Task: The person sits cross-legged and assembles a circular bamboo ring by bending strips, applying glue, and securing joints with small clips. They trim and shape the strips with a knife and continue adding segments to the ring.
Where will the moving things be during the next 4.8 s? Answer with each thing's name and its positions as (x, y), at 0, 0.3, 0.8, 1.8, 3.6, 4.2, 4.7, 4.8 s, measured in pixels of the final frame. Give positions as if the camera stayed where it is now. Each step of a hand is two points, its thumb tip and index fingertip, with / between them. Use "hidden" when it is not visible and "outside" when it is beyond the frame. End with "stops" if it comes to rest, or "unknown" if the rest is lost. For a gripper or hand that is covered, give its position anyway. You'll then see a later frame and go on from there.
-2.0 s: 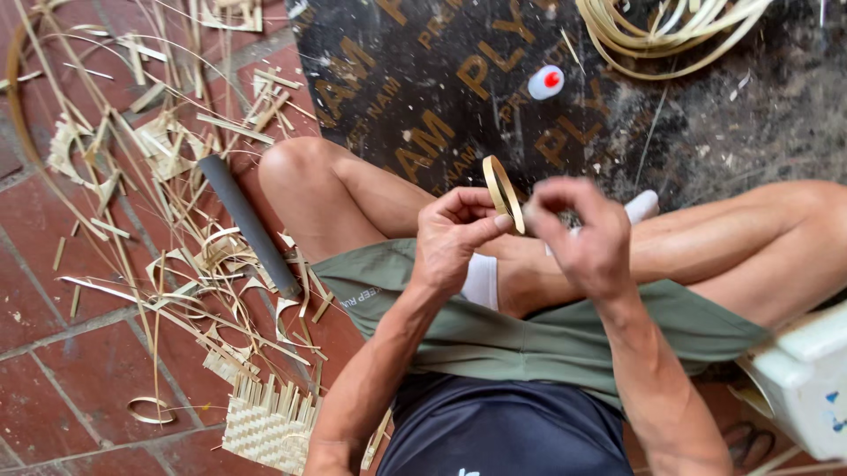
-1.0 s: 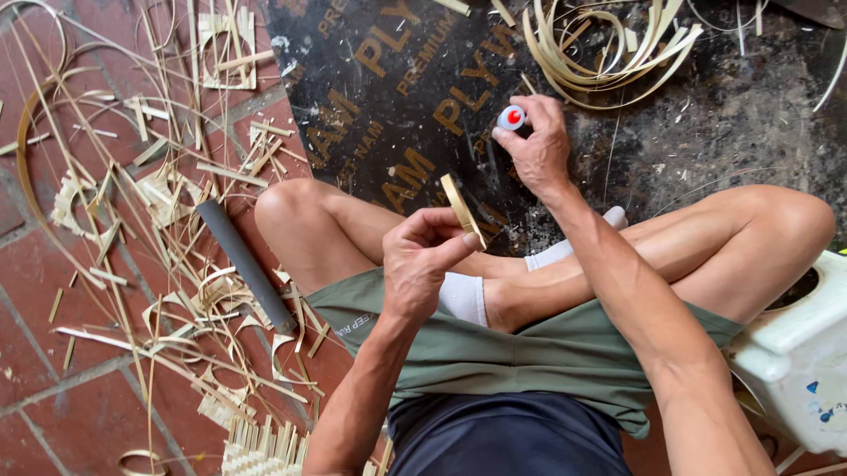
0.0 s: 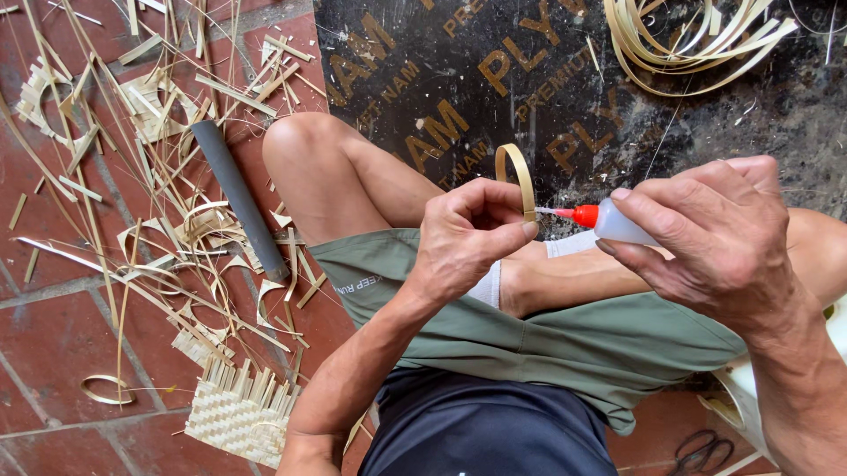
bamboo ring: (516, 182) (509, 171) (507, 164) (473, 170) (498, 79) (462, 129) (462, 148) (469, 157)
glue bottle with red cap: (619, 221) (593, 202) (574, 185) (527, 89) (524, 73) stops
left hand: (529, 228)/(526, 206) (521, 212)/(517, 190) (520, 205)/(516, 181) (460, 199)/(452, 177) (504, 108)/(494, 84) (473, 169)/(465, 147) (471, 198)/(467, 173) (476, 200)/(472, 176)
right hand: (601, 239)/(618, 198) (590, 221)/(593, 184) (596, 211)/(584, 172) (513, 104)/(527, 79) outside (634, 115)/(636, 114) (601, 176)/(599, 146) (598, 171)/(596, 140)

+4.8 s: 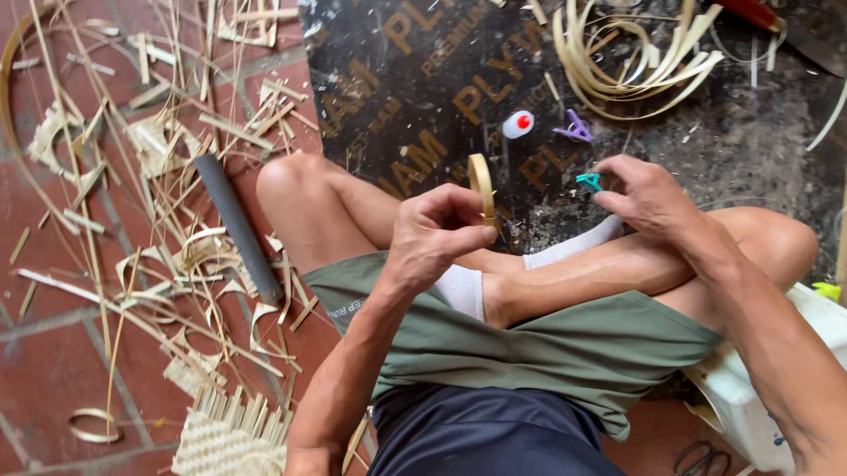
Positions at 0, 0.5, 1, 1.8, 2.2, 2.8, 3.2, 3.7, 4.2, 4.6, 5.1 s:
bamboo ring: (483, 193) (522, 223) (533, 217) (530, 244) (542, 279) (589, 286) (555, 220) (537, 220) (522, 183) (473, 100) outside
teal clip: (589, 181) (551, 256) (552, 256) (551, 235) (566, 232) (563, 228) (526, 177) (517, 162) (492, 141) (504, 118) outside
left hand: (491, 229)/(486, 209) (521, 266)/(524, 248) (527, 264)/(532, 247) (537, 244)/(526, 208) (535, 239)/(555, 194) (586, 246)/(594, 219) (545, 206)/(547, 180) (534, 177)/(532, 170) (502, 149)/(498, 141) (477, 102)/(488, 108) (443, 94)/(453, 93)
right hand: (594, 200)/(591, 173) (576, 269)/(550, 249) (582, 268)/(558, 243) (588, 223)/(564, 228) (600, 205)/(566, 230) (582, 191)/(558, 222) (579, 199)/(585, 185) (561, 181)/(573, 191) (535, 165)/(551, 124) (503, 113)/(512, 86) outside

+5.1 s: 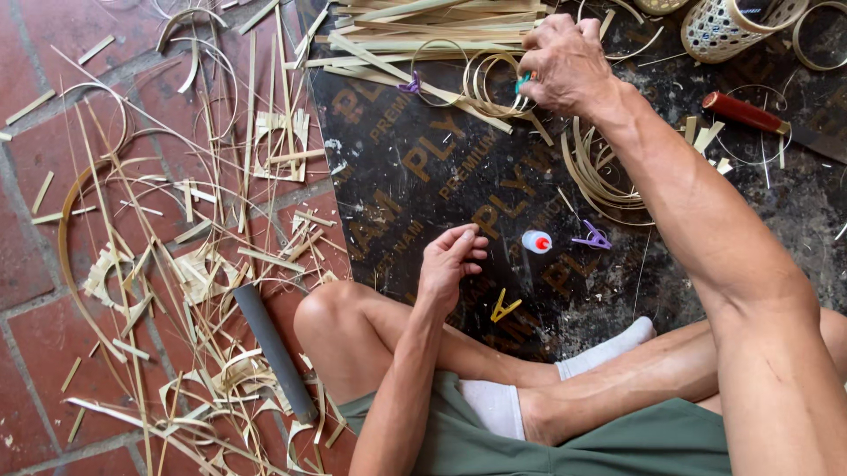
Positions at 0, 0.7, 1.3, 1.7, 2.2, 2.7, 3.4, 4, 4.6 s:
bamboo ring: (498, 85) (496, 106) (496, 106) (496, 106) hidden hidden hidden hidden hidden
teal clip: (523, 85) (511, 106) (511, 106) (511, 106) (511, 106) hidden hidden hidden hidden
curved bamboo strip: hidden hidden hidden (666, 205) (572, 427) (560, 458) (564, 457) (578, 471) (582, 466)
left hand: (468, 232)/(477, 226) (470, 257)/(473, 256) (467, 265)/(469, 264) (468, 274)/(471, 265) (558, 416)/(563, 384) outside outside outside outside
right hand: (518, 92)/(521, 76) (650, 231)/(654, 225) (660, 170)/(655, 185) (703, 191)/(702, 175) (602, 438)/(598, 417) (589, 474)/(586, 463) outside outside outside

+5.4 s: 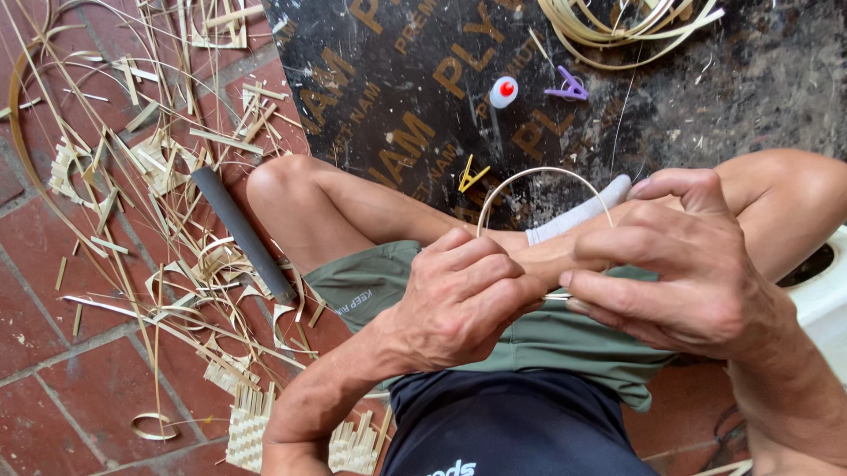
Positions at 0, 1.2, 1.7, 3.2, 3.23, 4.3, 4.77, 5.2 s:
curved bamboo strip: (545, 227) (512, 206) (497, 197) (502, 192) (499, 192) (487, 202) (504, 198) (492, 265)
left hand: (532, 307)/(543, 286) (523, 259)/(518, 247) (525, 238)/(516, 235) (504, 245)/(503, 235) (504, 245)/(502, 232) (496, 239)/(495, 226) (530, 243)/(521, 226) (461, 258)/(458, 237)
right hand: (570, 298)/(582, 282) (548, 230)/(534, 239) (547, 223)/(521, 228) (508, 237)/(506, 229) (509, 236)/(506, 229) (516, 239)/(518, 221) (535, 234)/(543, 219) (522, 263)/(519, 253)

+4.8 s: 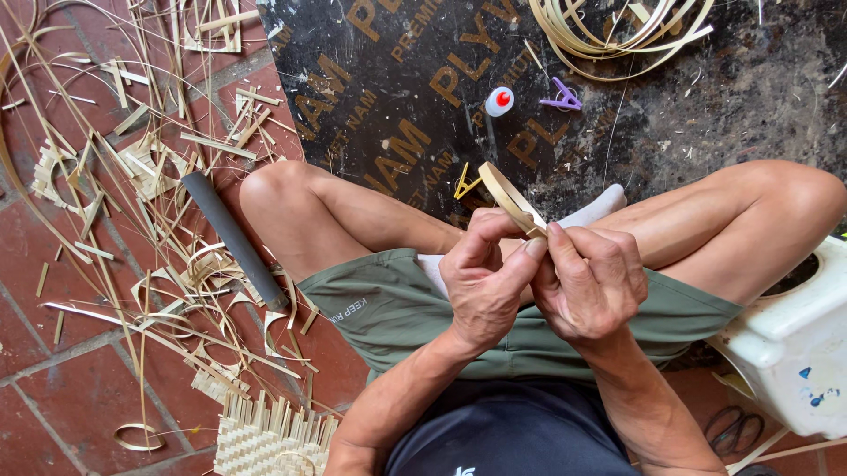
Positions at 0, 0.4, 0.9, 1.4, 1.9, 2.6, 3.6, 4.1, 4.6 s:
curved bamboo strip: (512, 201) (499, 267) (490, 210) (504, 178) (546, 234) (635, 238) (598, 241) (606, 272) (593, 251)
knife with red handle: hidden hidden outside (830, 24) (754, 202) (734, 241) (603, 364) (665, 337) (598, 380)
left hand: (537, 246)/(529, 229) (468, 261)/(466, 239) (463, 227)/(475, 227) (474, 196)/(486, 197) (520, 263)/(529, 257) (538, 290)/(553, 281) (561, 309)/(567, 295) (576, 352)/(580, 342) (561, 325)/(566, 313)
right hand: (543, 237)/(554, 222) (529, 265)/(527, 255) outside outside (714, 236)/(736, 183) (689, 259)/(698, 212) (590, 348)/(569, 285) (638, 320)/(623, 297) (583, 359)/(559, 306)

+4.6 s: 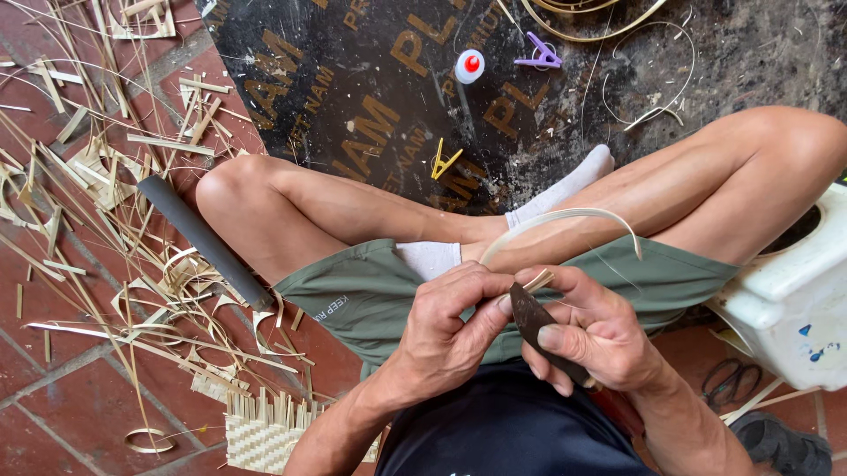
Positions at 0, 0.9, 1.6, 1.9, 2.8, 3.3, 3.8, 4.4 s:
curved bamboo strip: (549, 217) (478, 235) (483, 219) (501, 226) (454, 214) (447, 294) (468, 412) (484, 458)
knife with red handle: (562, 354) (561, 349) (534, 364) (535, 365) (514, 344) (544, 273) (535, 338) (540, 329)
left hand: (516, 302)/(521, 288) (462, 337)/(464, 330) (473, 323)/(468, 314) (484, 325)/(480, 314) (447, 307)/(447, 303) (443, 351)/(448, 352) (475, 295)/(486, 270) (479, 303)/(495, 293)
right hand: (546, 334)/(521, 278) (559, 319)/(538, 276) (512, 337)/(487, 299) (513, 341)/(496, 311) (519, 348)/(509, 295) (533, 265)/(525, 224) (506, 306)/(487, 275) (520, 309)/(504, 279)

